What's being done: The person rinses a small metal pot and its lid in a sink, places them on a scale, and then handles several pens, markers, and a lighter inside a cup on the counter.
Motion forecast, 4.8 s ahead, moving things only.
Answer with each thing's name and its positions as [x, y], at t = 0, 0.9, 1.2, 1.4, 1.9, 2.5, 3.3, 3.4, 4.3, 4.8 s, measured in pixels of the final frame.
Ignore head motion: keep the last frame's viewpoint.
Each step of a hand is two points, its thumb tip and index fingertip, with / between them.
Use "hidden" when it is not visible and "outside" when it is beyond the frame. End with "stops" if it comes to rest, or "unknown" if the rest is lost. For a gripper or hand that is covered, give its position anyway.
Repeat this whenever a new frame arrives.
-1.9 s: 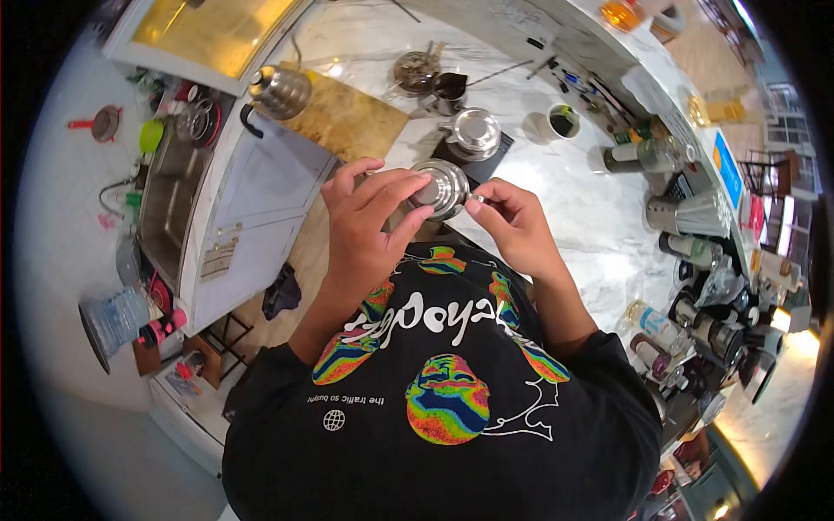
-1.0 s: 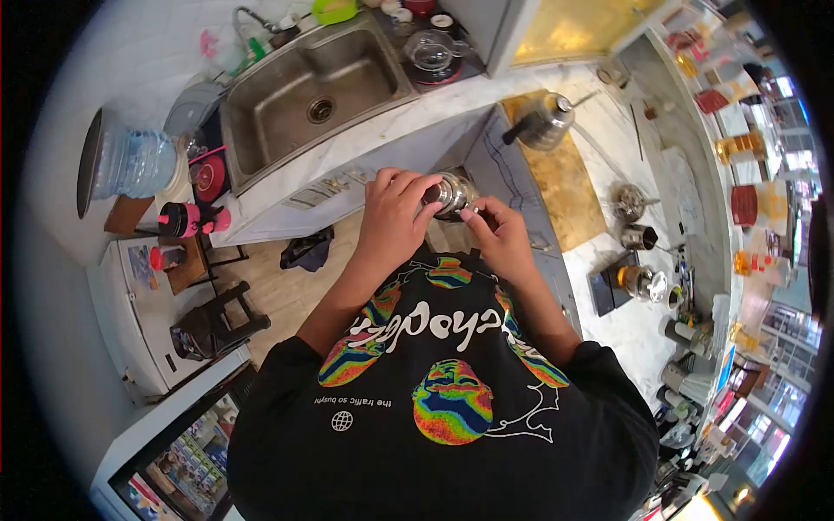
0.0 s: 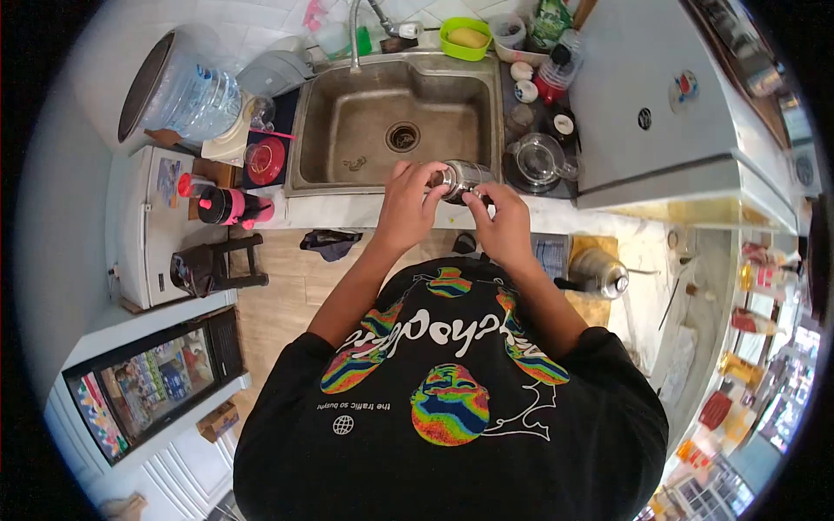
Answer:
small steel gooseneck pot: [465, 181] [478, 166] [470, 159] [461, 152] [458, 133] [467, 132] [464, 133] [463, 131] [462, 121] [462, 121]
small steel pot lid: [443, 181] [455, 168] [431, 155] [411, 150] [400, 148] [408, 152] [418, 159] [420, 155] [446, 114] [446, 115]
left hand: [445, 186]/[444, 166] [458, 173]/[458, 154] [435, 158]/[433, 142] [407, 151]/[403, 136] [396, 149]/[392, 135] [405, 145]/[405, 133] [416, 154]/[417, 144] [419, 151]/[420, 141] [447, 113]/[448, 102] [406, 139]/[404, 128]
right hand: [467, 195]/[476, 192] [478, 180]/[486, 184] [478, 167]/[486, 173] [477, 157]/[480, 168] [466, 149]/[464, 158] [462, 140]/[458, 145] [462, 145]/[467, 146] stops

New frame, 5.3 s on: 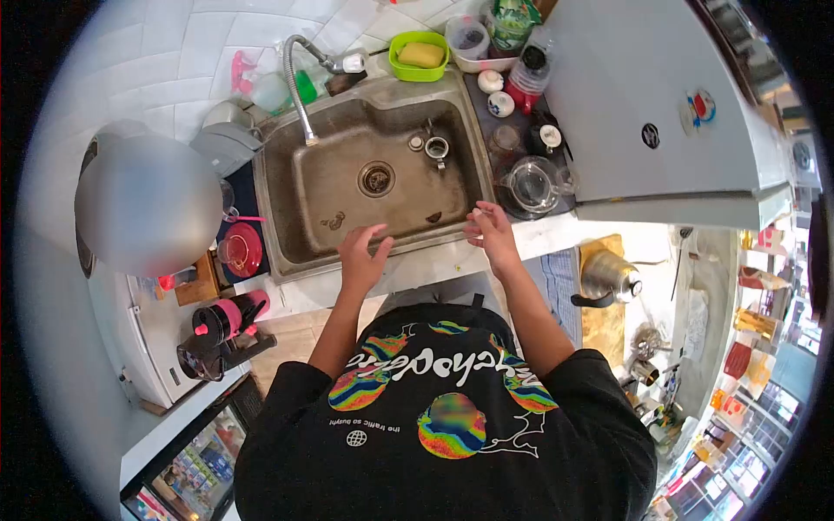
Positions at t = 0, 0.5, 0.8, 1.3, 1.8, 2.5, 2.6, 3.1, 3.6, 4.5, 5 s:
white paper cup holding small items: hidden hidden [653, 411] [653, 411] [653, 411] [653, 411] [653, 411] [653, 410] [636, 431] stops
left hand: [388, 239]/[382, 225] [493, 288]/[500, 270] [553, 355]/[565, 343] [584, 402]/[594, 395] [613, 399]/[622, 395] [622, 391]/[629, 386] [623, 391]/[630, 387] [613, 408]/[618, 402] [610, 427]/[617, 421] [666, 424]/[669, 421] [664, 394]/[670, 392]
right hand: [475, 210]/[476, 202] [545, 296]/[542, 285] [580, 367]/[579, 357] [594, 412]/[593, 404] [613, 420]/[609, 415] [622, 429]/[619, 427] [630, 429]/[631, 430] [644, 414]/[648, 414] [627, 436]/[627, 437] [628, 442]/[634, 442] [626, 449]/[632, 448]

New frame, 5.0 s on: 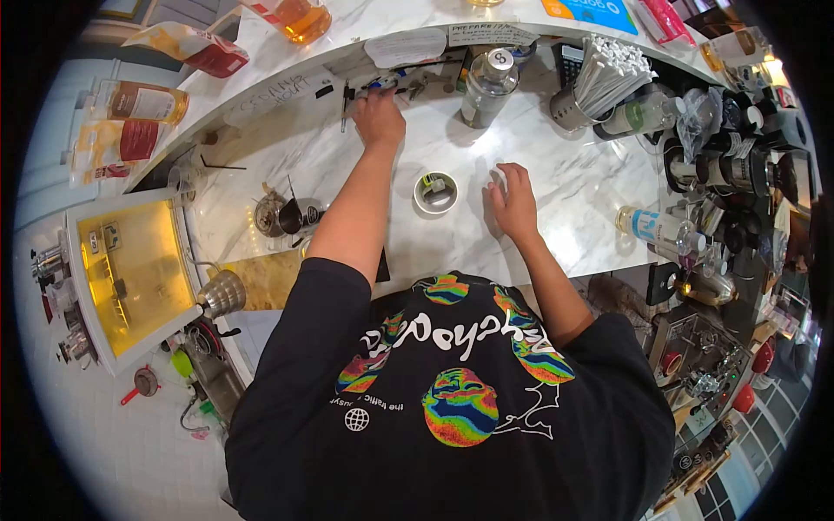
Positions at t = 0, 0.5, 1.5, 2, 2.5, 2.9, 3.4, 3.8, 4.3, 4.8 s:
clear pen with black grip: hidden [391, 100] [428, 192] [464, 207] [486, 161] [477, 149] [479, 154] [483, 170] [426, 228] [420, 257]
clear and black pen cap: hidden hidden hidden hidden hidden hidden [393, 105] [401, 107] [347, 183] [362, 228]
left hand: [393, 102]/[392, 85] [397, 102]/[394, 92] [411, 182]/[409, 180] [452, 195]/[449, 194] [395, 107]/[389, 106] [381, 98]/[384, 88] [389, 108]/[386, 101] [381, 94]/[390, 97] [331, 187]/[349, 175] [355, 234]/[362, 214]
right hand: [492, 183]/[500, 163] [501, 182]/[502, 162] [495, 215]/[496, 200] [491, 229]/[491, 220] [503, 190]/[503, 185] [494, 172]/[494, 168] [497, 179]/[497, 175] [501, 199]/[500, 194] [460, 259]/[462, 244] [458, 281]/[460, 266]

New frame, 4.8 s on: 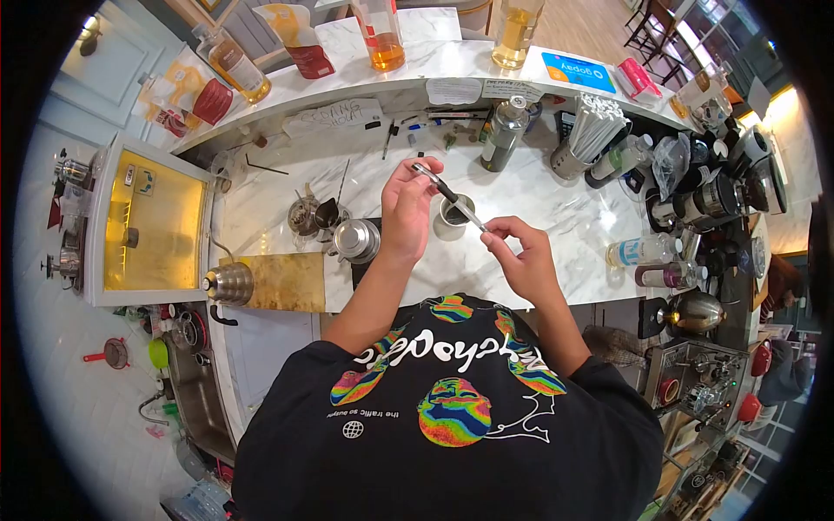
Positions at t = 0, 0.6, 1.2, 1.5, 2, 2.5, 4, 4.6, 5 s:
clear pen with black grip: [460, 206] [456, 201] [459, 215] [465, 212] [485, 193] [457, 187] [448, 198] stops
clear and black pen cap: [425, 172] [424, 165] [430, 183] [453, 190] [494, 183] [464, 177] [447, 188] stops
left hand: [419, 174]/[426, 163] [424, 172]/[410, 152] [422, 180]/[413, 174] [451, 187]/[443, 174] [435, 201]/[418, 176] [424, 189]/[415, 174] [418, 134]/[413, 131] [409, 123]/[411, 120] [426, 135]/[423, 123]
right hand: [484, 235]/[486, 227] [481, 232]/[481, 224] [486, 243]/[483, 242] [475, 237]/[475, 232] [475, 200]/[478, 198] [452, 193]/[453, 188] [495, 207]/[498, 202] [488, 195]/[489, 191] [489, 198]/[490, 193]

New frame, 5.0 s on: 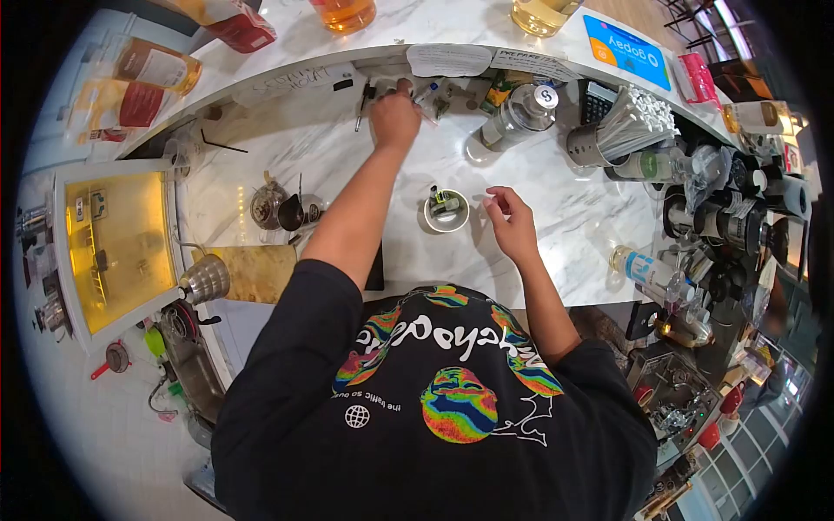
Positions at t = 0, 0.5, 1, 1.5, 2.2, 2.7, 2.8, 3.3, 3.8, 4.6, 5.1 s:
clear pen with black grip: [362, 106] [362, 106] [362, 106] [362, 106] [362, 102] [362, 160] [337, 221] [295, 338] [320, 338] [451, 339] [519, 293]
clear and black pen cap: [412, 96] [408, 190] [348, 285] [275, 274] [260, 230] [250, 240] [248, 250] [252, 320] [270, 322] [408, 323] [493, 284]
left hand: [411, 101]/[407, 85] [410, 200]/[404, 178] [351, 296]/[345, 276] [276, 284]/[270, 261] [260, 238]/[258, 220] [245, 250]/[247, 234] [243, 258]/[243, 242] [251, 325]/[236, 315] [265, 326]/[250, 317] [398, 323]/[392, 306] [487, 289]/[484, 264]
right hand: [486, 199]/[488, 190] [494, 240]/[497, 229] [480, 249]/[484, 238] [381, 161]/[393, 149] [360, 121]/[375, 118] [376, 203]/[382, 190] [369, 250]/[372, 234] [333, 355]/[326, 352] [353, 353]/[349, 346] [463, 353]/[461, 337] [538, 305]/[531, 295]

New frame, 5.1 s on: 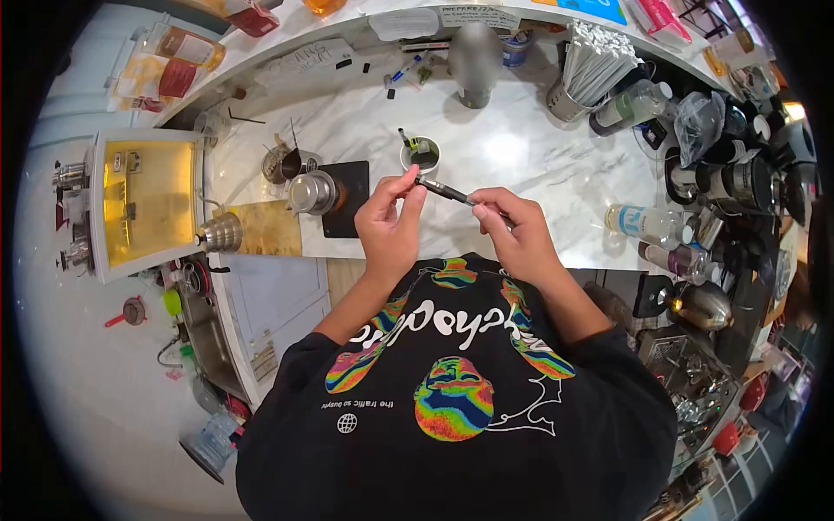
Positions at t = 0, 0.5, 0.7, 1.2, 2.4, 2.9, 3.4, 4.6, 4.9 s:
clear pen with black grip: [457, 197] [439, 152] [448, 121] [426, 140] stops
clear and black pen cap: [427, 184] [452, 120] [459, 102] [435, 130] [421, 130] stops
clear and blue pen cap: [387, 81] [387, 81] [387, 81] [387, 81] [387, 81] [387, 81] [386, 80] [351, 120] [355, 130]
left hand: [422, 188]/[416, 163] [387, 164]/[367, 130] [377, 167]/[357, 133] [365, 155]/[351, 126] [370, 129]/[368, 113] [386, 88]/[381, 86] [389, 75]/[384, 69] [340, 115]/[339, 111] [346, 128]/[344, 124]
right hand: [476, 207]/[471, 200] [440, 162]/[443, 150] [445, 127]/[453, 123] [426, 141]/[433, 130] [417, 136]/[418, 123] [460, 172]/[480, 147] [470, 147]/[488, 126] [392, 79]/[396, 64] [408, 78]/[410, 70]

